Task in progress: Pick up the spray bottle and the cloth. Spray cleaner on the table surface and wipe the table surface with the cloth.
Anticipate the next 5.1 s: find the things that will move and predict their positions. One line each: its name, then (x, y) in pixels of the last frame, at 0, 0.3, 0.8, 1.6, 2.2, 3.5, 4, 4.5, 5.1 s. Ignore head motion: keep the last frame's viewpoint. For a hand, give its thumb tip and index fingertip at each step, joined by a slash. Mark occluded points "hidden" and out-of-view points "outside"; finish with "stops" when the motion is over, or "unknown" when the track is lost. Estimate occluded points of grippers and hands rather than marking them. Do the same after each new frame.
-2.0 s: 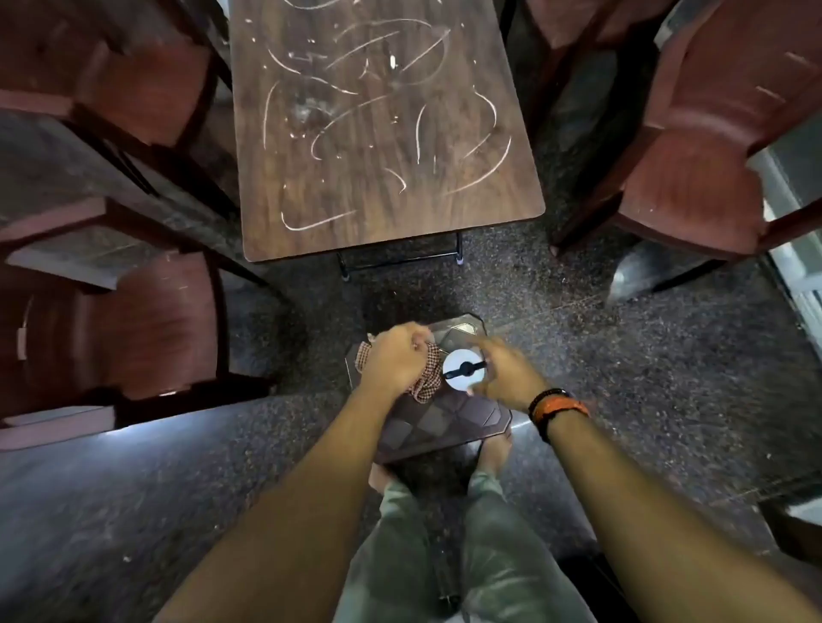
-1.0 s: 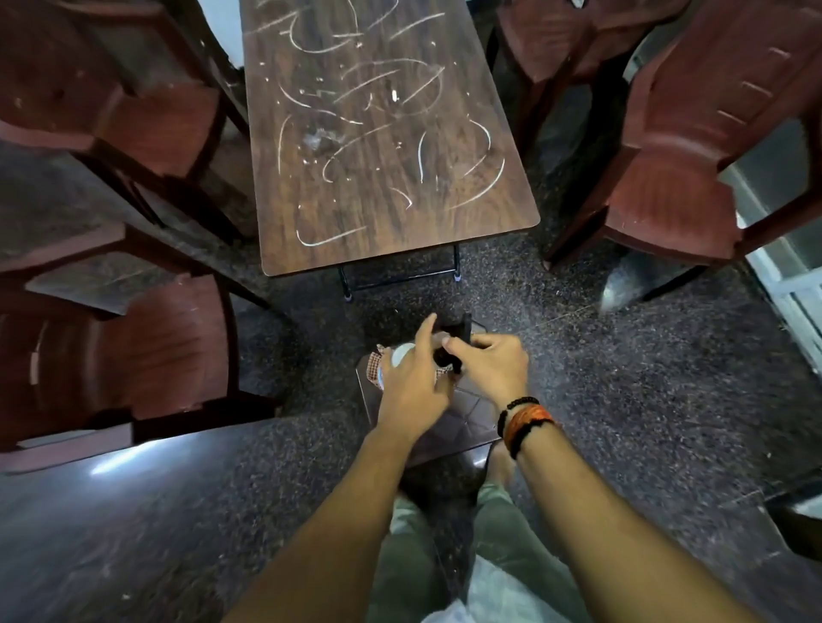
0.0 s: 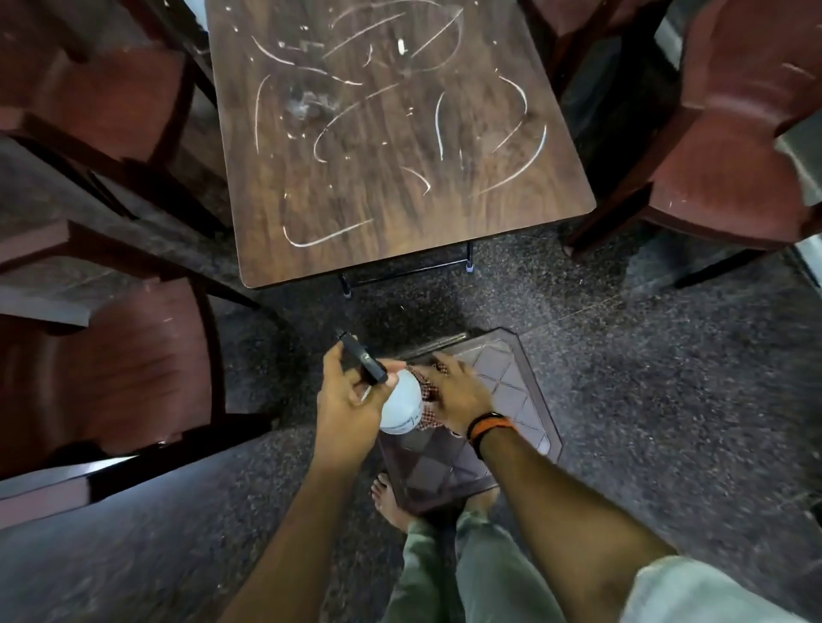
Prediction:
white spray bottle with black nozzle: (390, 392) (382, 381) (384, 371) (221, 232) (162, 235) (178, 206) (303, 180) (393, 137) (397, 133)
red and white checkered cloth: (432, 396) (430, 396) (514, 329) (287, 223) (245, 177) (389, 133) (455, 208) (506, 182) (601, 141)
left hand: (393, 374)/(351, 339) (381, 359)/(344, 330) (367, 299)/(363, 282) (200, 131)/(250, 149) (170, 137)/(208, 158) (238, 145)/(250, 172) (369, 126)/(374, 146) (468, 88)/(464, 110) (465, 86)/(457, 107)
right hand: (435, 404)/(420, 367) (418, 396)/(405, 375) (525, 314)/(493, 298) (380, 197)/(331, 165) (362, 182)/(314, 152) (453, 140)/(418, 118) (512, 228)/(491, 205) (554, 200)/(537, 191) (603, 150)/(599, 163)

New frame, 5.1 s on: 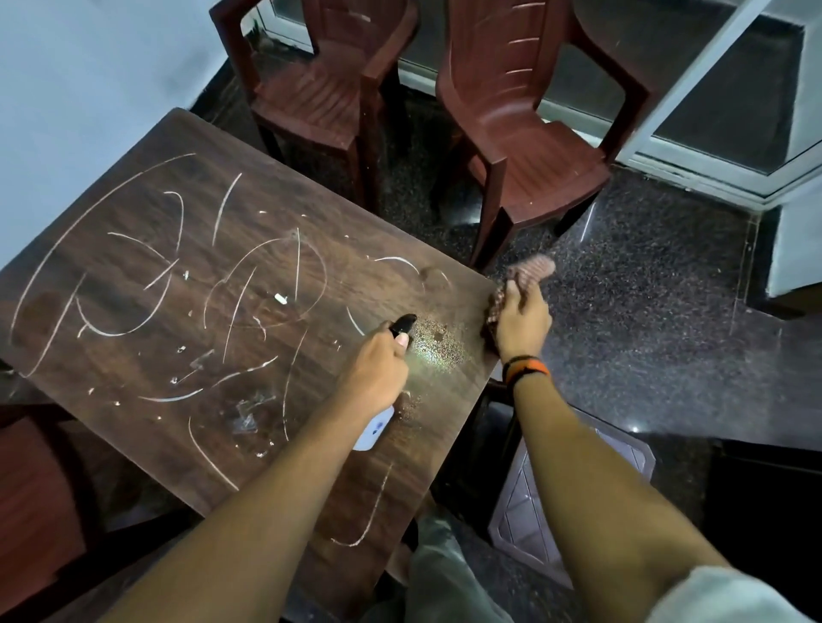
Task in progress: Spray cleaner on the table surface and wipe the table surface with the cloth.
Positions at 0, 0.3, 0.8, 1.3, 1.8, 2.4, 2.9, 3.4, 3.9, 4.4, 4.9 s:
white spray bottle with black nozzle: (379, 411) (354, 430) (340, 478) (330, 549) outside outside outside (143, 587) (87, 572) (71, 544) outside
red and white checkered cloth: (516, 290) (455, 290) (401, 453) (432, 357) (335, 551) (355, 449) (412, 344) (252, 466) (292, 451) (333, 414) (136, 420)
left hand: (399, 335)/(399, 346) (369, 349)/(374, 363) (352, 387)/(351, 395) (344, 450)/(333, 420) (260, 550)/(243, 518) (232, 572)/(223, 533) (222, 512)/(235, 486) (136, 478)/(167, 476) (124, 461)/(149, 430) (113, 438)/(140, 439) (23, 419)/(53, 400)
right hand: (515, 285)/(513, 286) (444, 311)/(449, 275) (385, 477)/(361, 450) (437, 379)/(427, 354) (320, 584)/(290, 559) (376, 460)/(353, 439) (421, 363)/(416, 342) (224, 494)/(194, 464) (300, 456)/(285, 416) (326, 439)/(339, 407) (104, 449)/(84, 410)

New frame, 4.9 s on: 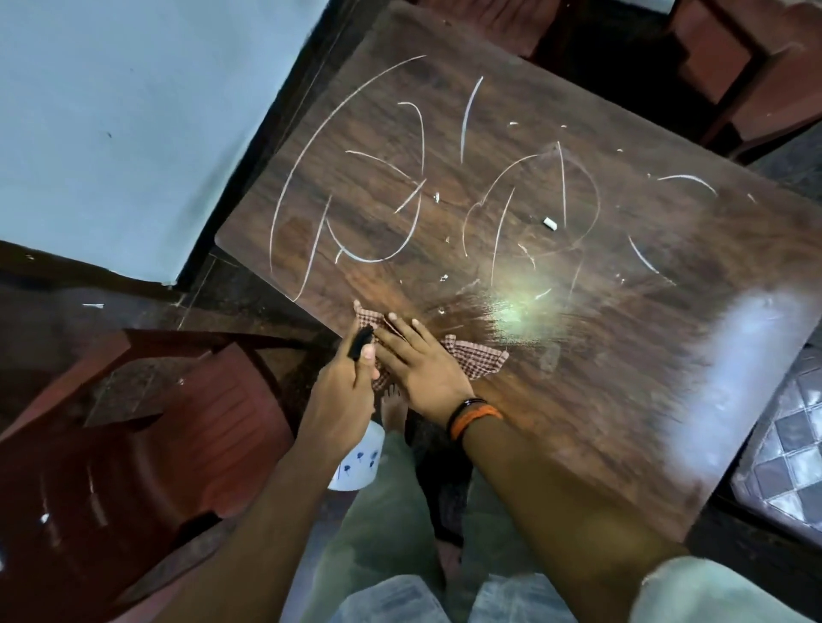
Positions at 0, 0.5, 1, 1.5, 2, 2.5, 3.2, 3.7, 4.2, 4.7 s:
white spray bottle with black nozzle: (358, 444) (314, 407) (271, 392) (241, 369) (244, 348) (213, 308) (163, 225) (140, 274) (150, 221) (146, 112)
red and white checkered cloth: (421, 349) (487, 376) (472, 286) (308, 282) (500, 304) (325, 264) (372, 207) (255, 228) (355, 197) (352, 231)
left hand: (370, 340)/(367, 324) (349, 317)/(351, 292) (305, 302)/(316, 288) (264, 284)/(272, 259) (273, 258)/(289, 249) (223, 214)/(239, 209) (208, 156)/(231, 143) (189, 202)/(214, 193) (191, 137)/(216, 131) (213, 76)/(252, 83)
right hand: (395, 376)/(373, 337) (475, 401)/(474, 359) (474, 310)/(480, 273) (288, 302)/(281, 286) (497, 334)/(504, 301) (320, 284)/(300, 250) (378, 234)/(377, 192) (241, 247)/(233, 219) (351, 218)/(364, 187) (319, 245)/(350, 243)

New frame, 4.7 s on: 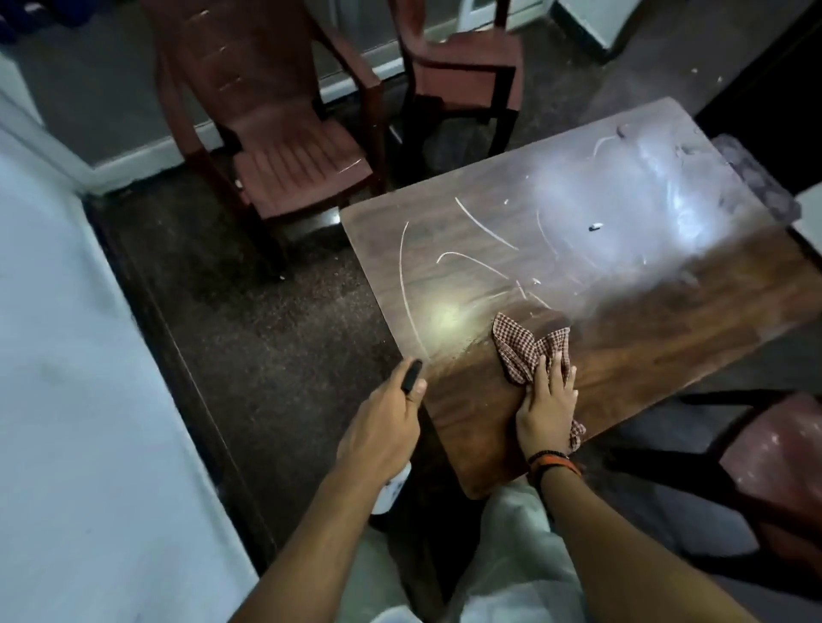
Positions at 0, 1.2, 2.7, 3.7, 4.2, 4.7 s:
white spray bottle with black nozzle: (392, 475) (380, 332) (293, 199) (355, 152) (403, 146) (429, 104)
red and white checkered cloth: (534, 358) (530, 340) (377, 244) (400, 228) (513, 298) (439, 205)
left hand: (420, 377)/(415, 353) (431, 271)/(430, 258) (360, 175)/(377, 171) (423, 139)/(441, 140) (475, 134)/(483, 148) (495, 110)/(510, 118)
right hand: (533, 393)/(541, 366) (521, 344)/(537, 327) (361, 241)/(374, 219) (371, 189)/(388, 174) (500, 281)/(511, 293) (425, 191)/(442, 170)

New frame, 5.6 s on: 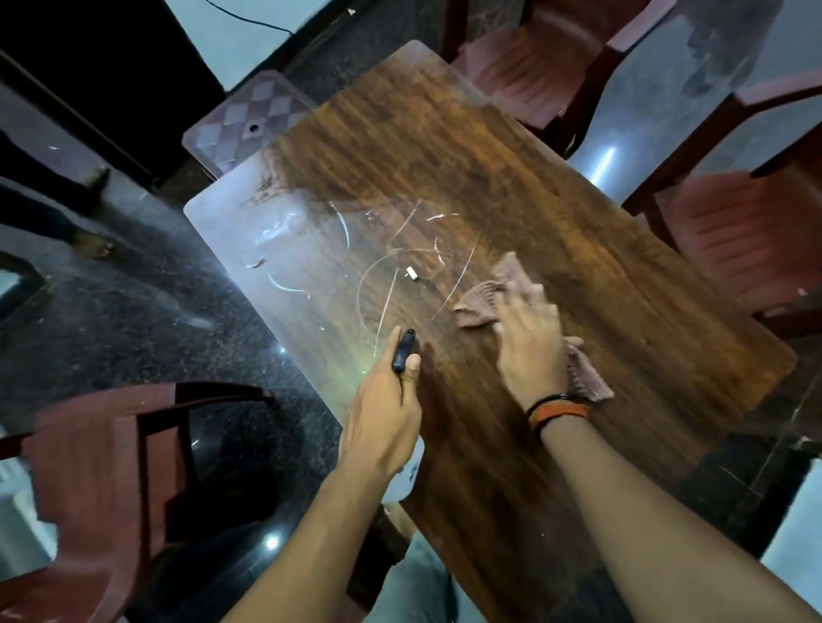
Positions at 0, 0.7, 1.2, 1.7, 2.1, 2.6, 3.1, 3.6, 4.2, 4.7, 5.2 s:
white spray bottle with black nozzle: (405, 459) (351, 379) (271, 315) (260, 320) (279, 318) (259, 309) (224, 313) (179, 323) (156, 310) (156, 289) (204, 339)
red and white checkered cloth: (520, 312) (527, 290) (406, 225) (524, 338) (549, 279) (365, 218) (388, 176) (249, 244) (278, 189) (212, 205) (385, 325)
left hand: (412, 351)/(402, 321) (373, 284)/(382, 268) (296, 228)/(306, 215) (291, 234)/(304, 222) (316, 227)/(329, 216) (281, 214)/(289, 202) (231, 218)/(239, 207) (177, 231)/(194, 220) (145, 216)/(153, 207) (144, 200)/(148, 186) (204, 243)/(220, 239)
right hand: (503, 327)/(502, 296) (520, 294)/(528, 274) (364, 246)/(394, 212) (512, 356)/(527, 343) (530, 291)/(548, 272) (354, 231)/(343, 213) (389, 192)/(381, 171) (238, 262)/(228, 256) (284, 203)/(274, 190) (217, 228)/(204, 224) (409, 366)/(367, 321)

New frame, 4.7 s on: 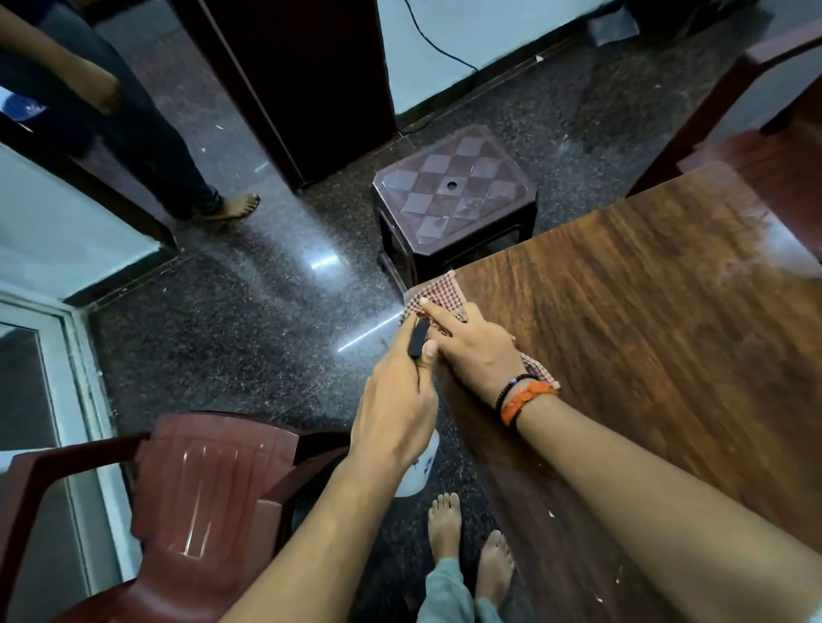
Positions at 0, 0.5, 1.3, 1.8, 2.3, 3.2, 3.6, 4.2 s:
white spray bottle with black nozzle: (417, 456) (458, 541) outside outside outside outside outside outside
red and white checkered cloth: (447, 312) (641, 546) (683, 573) outside (532, 536) (535, 531) outside outside
left hand: (430, 338)/(423, 308) (491, 417)/(479, 386) (564, 618)/(547, 552) outside outside/(509, 620) (505, 559)/(482, 499) outside/(568, 561) outside
right hand: (448, 343)/(428, 327) (670, 621)/(623, 537) (680, 613)/(650, 549) outside (542, 571)/(497, 523) (549, 590)/(505, 538) outside outside

